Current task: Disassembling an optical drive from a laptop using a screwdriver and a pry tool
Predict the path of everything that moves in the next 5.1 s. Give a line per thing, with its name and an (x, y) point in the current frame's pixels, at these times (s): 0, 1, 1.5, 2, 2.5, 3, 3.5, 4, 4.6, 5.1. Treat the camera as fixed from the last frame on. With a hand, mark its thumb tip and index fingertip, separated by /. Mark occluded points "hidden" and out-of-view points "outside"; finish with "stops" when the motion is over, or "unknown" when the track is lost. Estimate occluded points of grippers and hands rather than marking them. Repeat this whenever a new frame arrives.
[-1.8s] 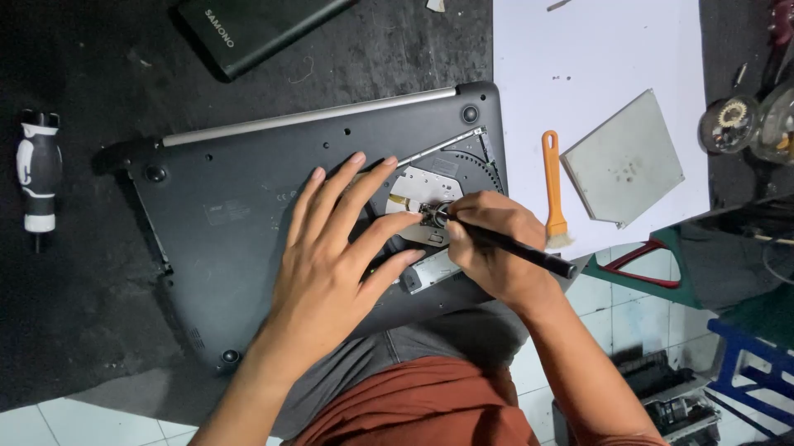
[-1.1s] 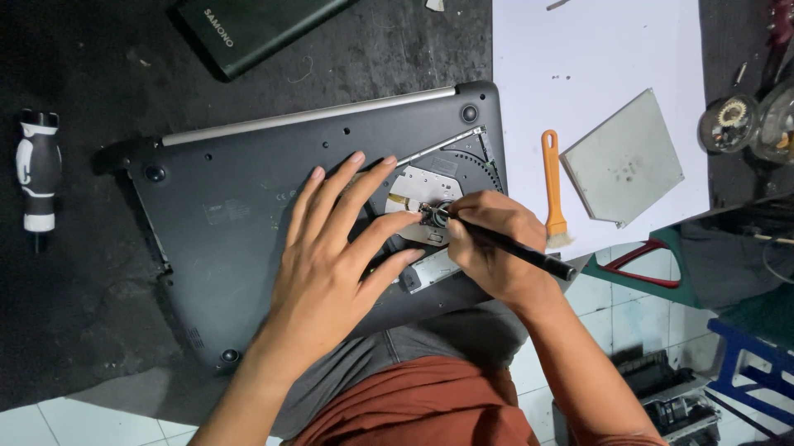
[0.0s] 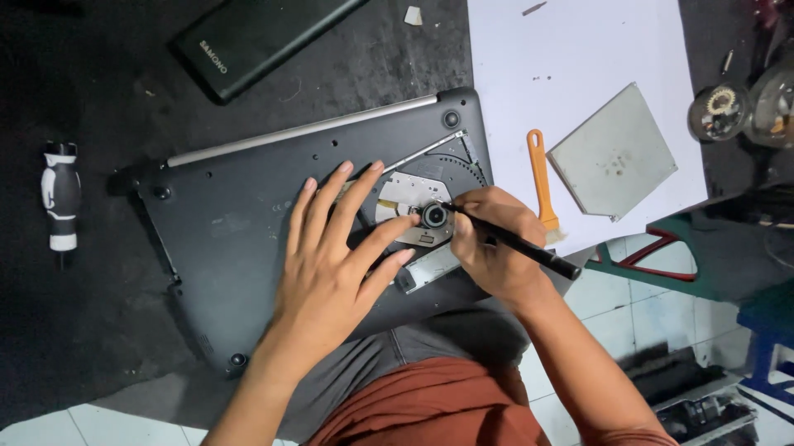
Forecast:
black pen-shaped pry tool: (511, 240) (680, 232) (647, 258) (625, 283) (629, 260) (513, 220) (532, 208) (503, 158) (518, 244) (507, 252)
laptop optical drive: (422, 211) (422, 211) (422, 211) (422, 211) (422, 211) (422, 211) (419, 211) (419, 237) (409, 236) (408, 240)
left hand: (408, 251)/(414, 220) (433, 288)/(410, 191) (436, 302)/(405, 192) (420, 295)/(404, 195) (420, 293)/(395, 192) (422, 294)/(395, 192) (426, 288)/(401, 194) (439, 293)/(393, 194) (423, 260)/(402, 202) (422, 241)/(411, 187)
right hand: (459, 221)/(480, 211) (654, 229)/(640, 244) (627, 256)/(600, 269) (602, 279)/(585, 288) (616, 252)/(611, 252) (516, 256)/(510, 228) (514, 209)/(489, 202) (512, 158)/(483, 151) (478, 237)/(480, 227) (462, 246)/(471, 233)

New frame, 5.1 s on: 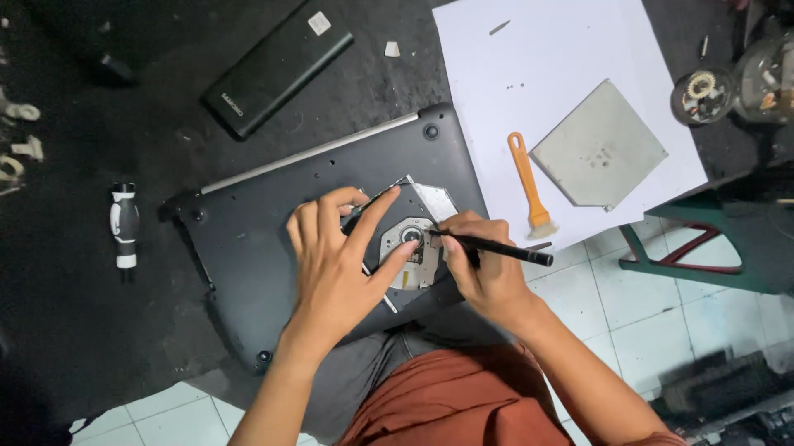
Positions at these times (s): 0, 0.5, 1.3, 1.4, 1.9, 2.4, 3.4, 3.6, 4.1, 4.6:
black pen-shaped pry tool: (490, 245) (482, 253) (486, 262) (485, 261) (481, 263) (491, 247) (487, 256) (492, 250) (484, 249) (495, 249)
left hand: (412, 241)/(396, 194) (410, 237)/(395, 191) (409, 236)/(396, 192) (408, 237)/(395, 192) (408, 238)/(395, 194) (400, 238)/(395, 193) (405, 238)/(397, 193) (394, 228)/(395, 192) (405, 239)/(394, 192) (386, 225)/(393, 190)
right hand: (449, 243)/(455, 230) (441, 246)/(452, 237) (441, 243)/(442, 254) (440, 244)/(440, 252) (438, 246)/(436, 250) (449, 241)/(457, 237) (443, 242)/(440, 241) (453, 239)/(459, 234) (442, 242)/(453, 231) (454, 238)/(462, 239)

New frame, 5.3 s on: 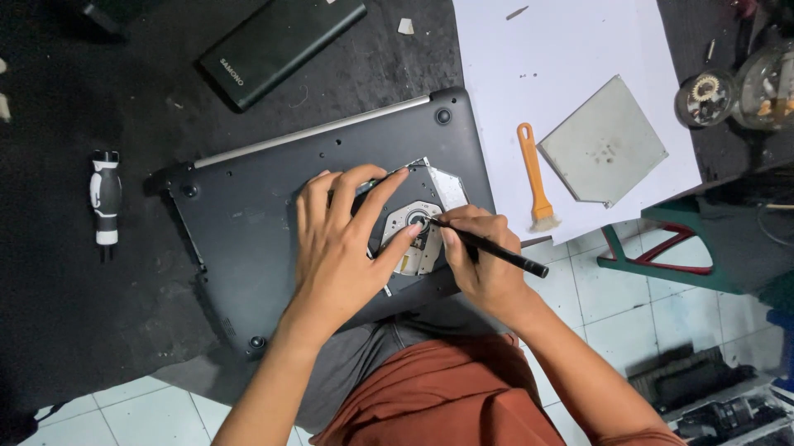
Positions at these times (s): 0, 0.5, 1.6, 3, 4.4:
black pen-shaped pry tool: (488, 245) (504, 239) (505, 238) (500, 237) (497, 238)
left hand: (413, 225)/(404, 176) (401, 213)/(402, 172) (395, 211)/(403, 175) (392, 209)/(402, 174) (418, 229)/(404, 177)
right hand: (447, 231)/(445, 227) (461, 228)/(470, 228) (462, 228)/(469, 229) (459, 230)/(463, 229) (455, 230)/(461, 223)

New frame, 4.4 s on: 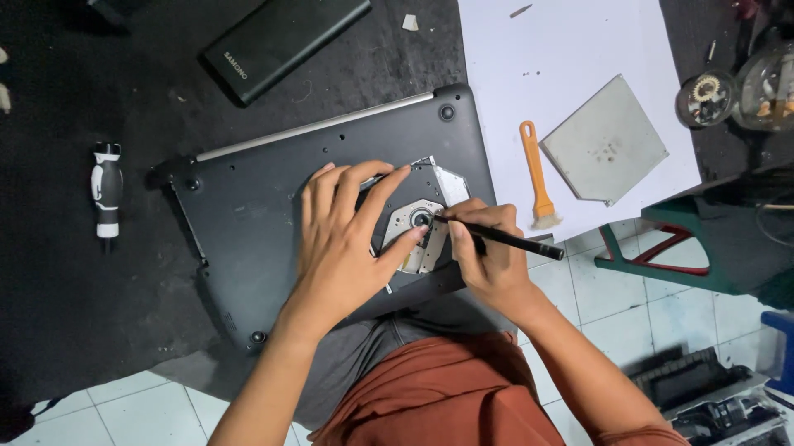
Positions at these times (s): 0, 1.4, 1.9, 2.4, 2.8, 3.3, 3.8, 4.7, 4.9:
left hand: (420, 225)/(408, 173) (418, 222)/(408, 173) (404, 208)/(404, 167) (417, 221)/(405, 168) (417, 220)/(405, 168) (396, 204)/(405, 166) (414, 222)/(406, 169) (418, 220)/(407, 167) (396, 204)/(407, 164)

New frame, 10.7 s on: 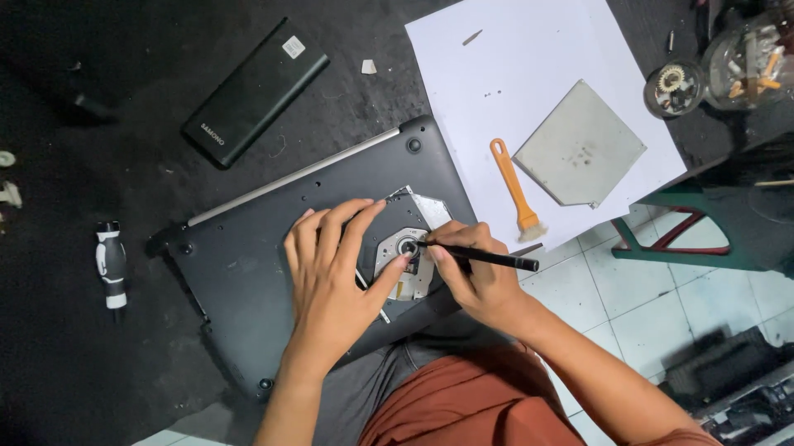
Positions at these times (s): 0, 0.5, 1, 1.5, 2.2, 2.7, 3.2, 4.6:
left hand: (406, 258)/(384, 205) (406, 256)/(384, 204) (406, 256)/(385, 207) (401, 249)/(383, 206) (404, 255)/(380, 205) (402, 253)/(380, 207) (382, 239)/(378, 205) (381, 238)/(377, 207)

